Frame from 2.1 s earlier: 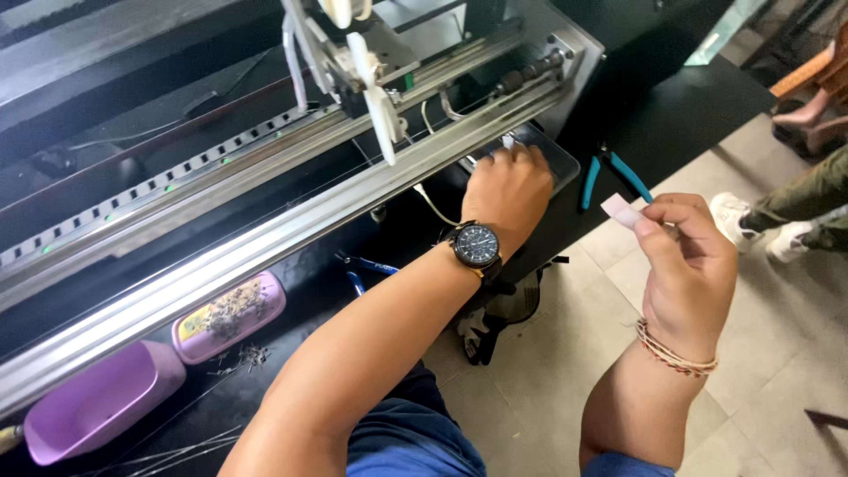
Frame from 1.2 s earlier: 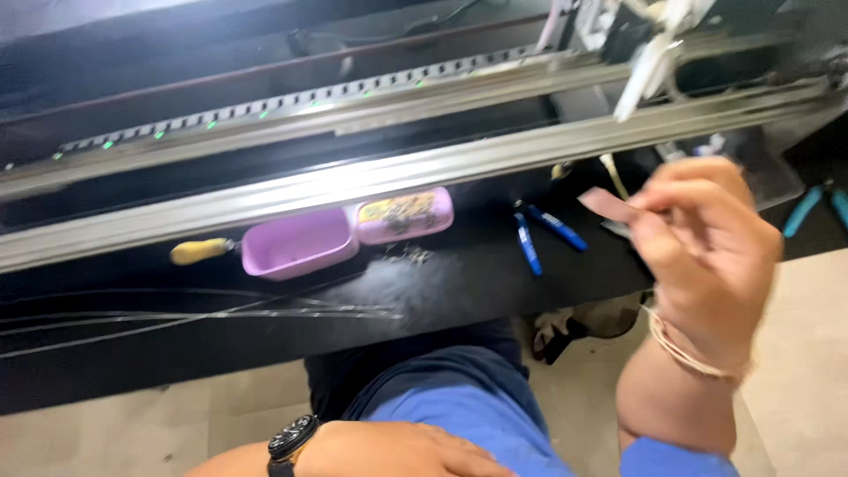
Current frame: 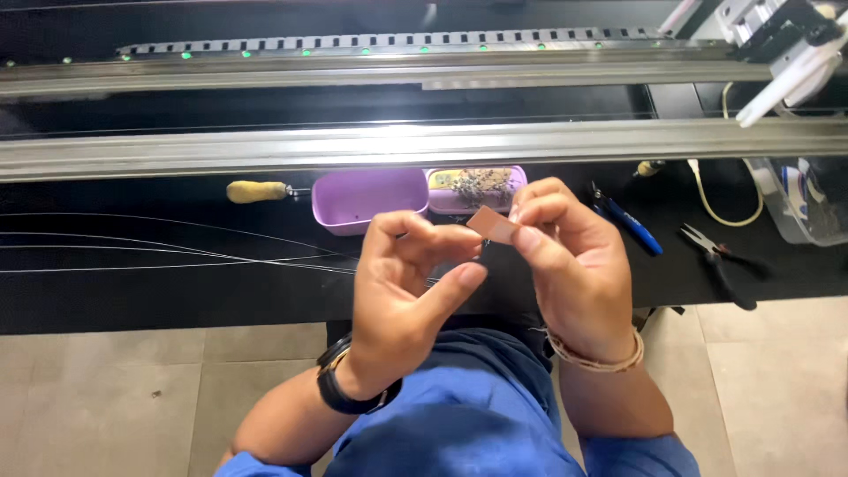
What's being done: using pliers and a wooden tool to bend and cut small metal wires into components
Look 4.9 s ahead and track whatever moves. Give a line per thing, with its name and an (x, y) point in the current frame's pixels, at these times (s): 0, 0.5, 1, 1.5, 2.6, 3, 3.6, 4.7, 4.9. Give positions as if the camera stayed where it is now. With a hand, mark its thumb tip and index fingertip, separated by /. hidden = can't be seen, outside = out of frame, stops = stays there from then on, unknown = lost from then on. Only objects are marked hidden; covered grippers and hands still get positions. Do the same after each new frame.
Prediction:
orange adhesive bandage: (494, 225) (471, 223) (474, 232) (481, 243) (494, 259) (488, 277) (489, 283) (484, 289) (485, 292)
left hand: (477, 274)/(430, 237) (456, 222)/(417, 201) (462, 230)/(422, 194) (467, 240)/(434, 203) (452, 241)/(435, 202) (491, 267)/(441, 272) (498, 276)/(433, 292) (469, 275)/(473, 276) (461, 285)/(485, 284)
right hand: (521, 230)/(520, 232) (540, 240)/(543, 212) (503, 221)/(506, 221) (497, 233)/(510, 231) (524, 240)/(508, 258) (505, 263)/(506, 273) (503, 269)/(503, 277) (499, 299)/(507, 317) (508, 307)/(515, 304)

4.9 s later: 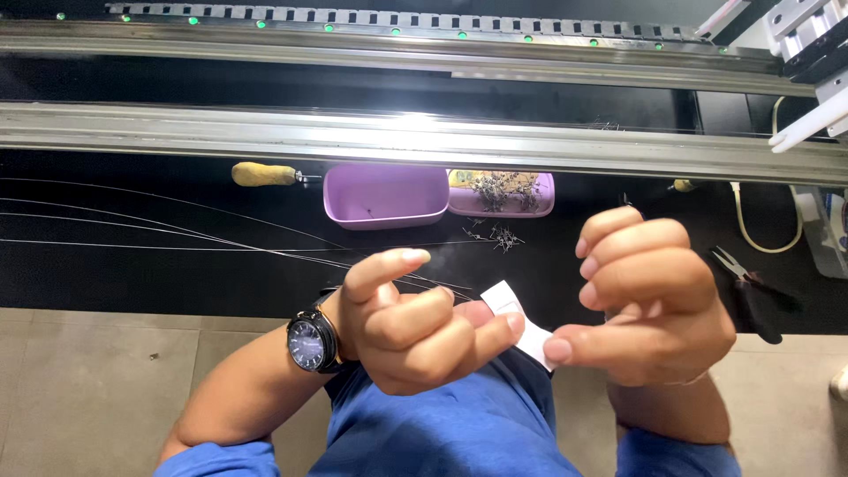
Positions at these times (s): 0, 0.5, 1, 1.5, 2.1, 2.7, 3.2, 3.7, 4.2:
orange adhesive bandage: (519, 325) (507, 326) (502, 330) (495, 312) (503, 313) (491, 289) (465, 266) (486, 251) (488, 242)
left hand: (493, 314)/(520, 316) (501, 320)/(496, 347) (500, 304)/(451, 370) (489, 301)/(474, 348) (516, 287)/(494, 297) (485, 278)/(484, 295) (468, 271)/(479, 272) (485, 254)/(487, 246) (479, 252)/(494, 247)
right hand: (544, 345)/(552, 341) (538, 347)/(512, 350) (542, 330)/(525, 307) (509, 354)/(484, 335) (509, 278)/(498, 287) (505, 309)/(497, 292) (487, 299)/(468, 260) (492, 289)/(483, 235) (561, 242)/(512, 210)

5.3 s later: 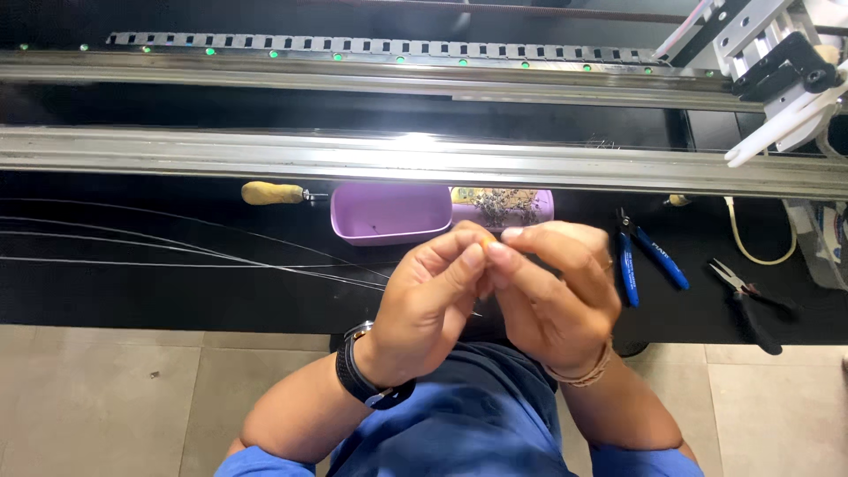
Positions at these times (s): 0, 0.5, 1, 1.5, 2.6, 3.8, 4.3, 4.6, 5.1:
orange adhesive bandage: (485, 240) (431, 242) (375, 228) (383, 237) (446, 282) (329, 261) (521, 295) (523, 281) (526, 285)
black-handled flat pliers: (747, 298) (747, 298) (747, 298) (792, 301) (568, 271) (542, 261) (611, 331) (569, 359) (554, 369)
wooden-handled tool: (277, 193) (277, 193) (277, 193) (277, 193) (277, 193) (341, 287) (476, 325) (499, 313) hidden
left hand: (479, 252)/(495, 253) (439, 275)/(436, 250) (390, 238)/(379, 243) (404, 251)/(381, 256) (452, 339)/(449, 283) (342, 295)/(333, 266) (523, 336)/(527, 299) (519, 321)/(528, 282) (517, 316)/(530, 288)
right hand: (500, 257)/(494, 250) (517, 298)/(507, 285) (836, 302)/outside (780, 306)/(800, 284) (569, 269)/(564, 273) (560, 275)/(540, 268) (564, 299)/(601, 321) (554, 306)/(574, 340) (552, 313)/(567, 348)

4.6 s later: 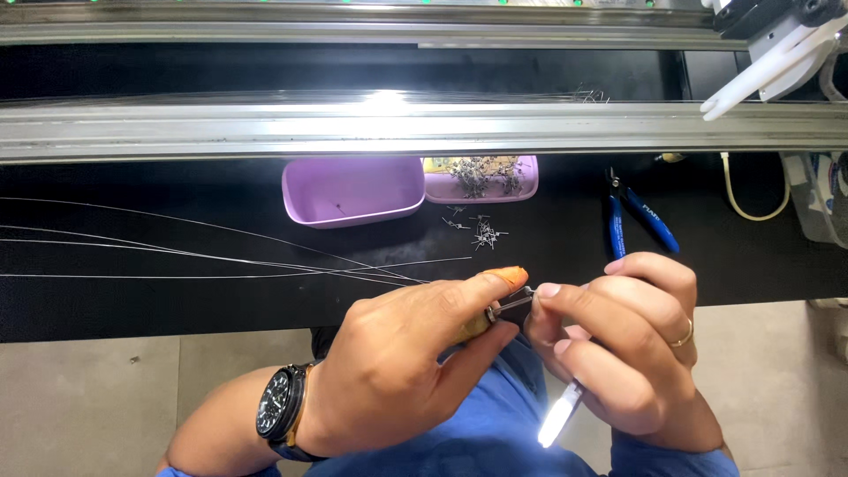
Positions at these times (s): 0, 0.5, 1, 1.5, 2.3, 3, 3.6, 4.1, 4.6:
orange adhesive bandage: (506, 277) (510, 285) (506, 274) (501, 265) (469, 224) (446, 226) (445, 235) (450, 241) (437, 244)
black-handled flat pliers: (570, 400) (551, 414) (592, 390) (614, 263) (564, 261) (497, 275) (510, 287) (508, 289) (531, 297)
wooden-handled tool: (477, 322) hidden hidden hidden (403, 265) (353, 278) (351, 278) (356, 281) hidden
small bent wire piece: (529, 291) (527, 295) (529, 280) (527, 257) (495, 250) (459, 242) (470, 243) (476, 251) hidden
left hand: (502, 325)/(512, 280) (499, 322)/(515, 290) (501, 305)/(504, 284) (504, 290)/(501, 270) (464, 276)/(482, 226) (438, 285)/(451, 232) (435, 287)/(446, 246) (438, 293)/(452, 252) (436, 274)/(434, 241)
right hand: (543, 301)/(569, 347) (541, 310)/(561, 356) (531, 309)/(579, 340) (542, 270)/(588, 269) (582, 291)/(553, 246) (501, 310)/(516, 244) (547, 321)/(501, 252) (526, 330)/(506, 250) (537, 332)/(540, 257)

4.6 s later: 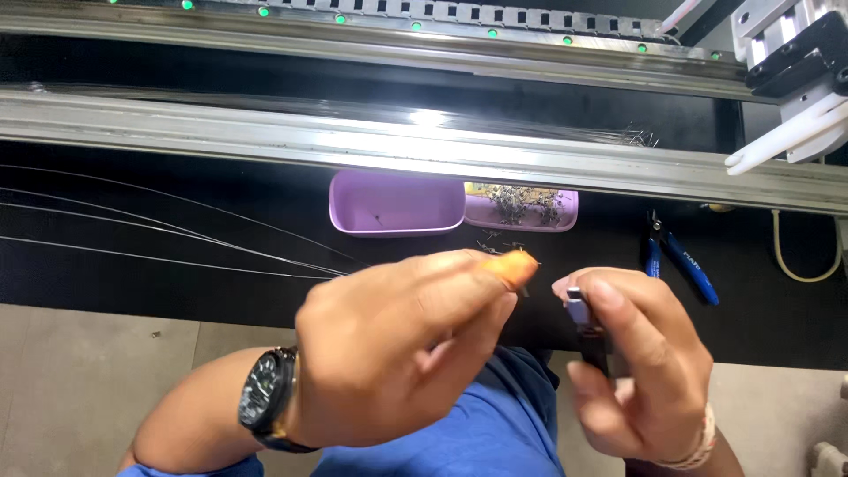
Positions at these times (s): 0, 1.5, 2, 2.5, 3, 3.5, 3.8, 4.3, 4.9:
orange adhesive bandage: (513, 269) (505, 269) (488, 300) (415, 380) (424, 391) (474, 226) (500, 223) (511, 236) (510, 223)
black-handled flat pliers: (587, 330) (545, 328) (593, 352) (535, 384) (524, 395) (571, 289) (563, 284) (561, 297) (679, 263)
wooden-handled tool: hidden (436, 297) (419, 322) (421, 412) (431, 426) (423, 319) (419, 261) (430, 269) (451, 263)
small bent wire piece: hidden (515, 282) (481, 336) (436, 407) (433, 419) (478, 239) (505, 236) (513, 245) (516, 233)
left hand: (505, 298)/(514, 267) (501, 306)/(510, 280) (490, 357)/(482, 315) (435, 424)/(425, 387) (434, 440)/(436, 400) (465, 259)/(479, 226) (485, 274)/(501, 230) (498, 281)/(508, 243) (503, 268)/(511, 231)
right hand: (581, 364)/(597, 291) (555, 365)/(545, 292) (588, 389)/(582, 305) (559, 397)/(511, 379) (517, 379)/(482, 395) (569, 324)/(563, 245) (563, 325)/(558, 243) (564, 332)/(552, 256) (624, 290)/(688, 275)

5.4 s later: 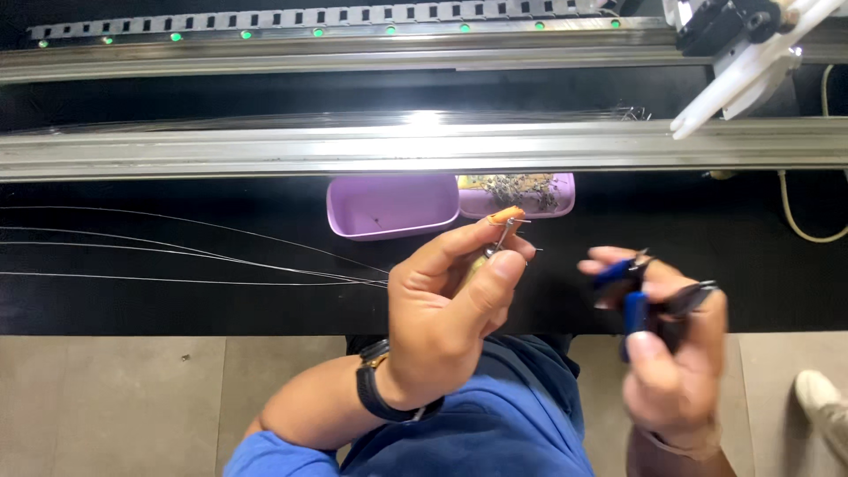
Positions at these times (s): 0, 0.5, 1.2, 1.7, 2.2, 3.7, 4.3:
orange adhesive bandage: (505, 216) (511, 223) (511, 228) (404, 192) (410, 201) (409, 268) (390, 253)
black-handled flat pliers: (678, 307) (597, 301) (585, 304) (661, 260) (550, 255) (547, 232) (536, 226)
wooden-handled tool: (480, 265) (491, 270) (490, 274) (378, 246) (388, 256) hidden hidden
blue wire cutters: (629, 291) (552, 270) (543, 275) (638, 248) (667, 248) stops
left hand: (507, 262)/(510, 217) (519, 274)/(514, 231) (519, 276)/(515, 237) (414, 225)/(409, 194) (412, 242)/(416, 198) (395, 285)/(409, 266) (377, 263)/(392, 250)
right hand: (638, 335)/(649, 298) (561, 307)/(576, 269) (552, 309)/(569, 273) (635, 257)/(658, 239) (558, 256)/(549, 251) (556, 235)/(538, 225) (537, 224)/(533, 218)

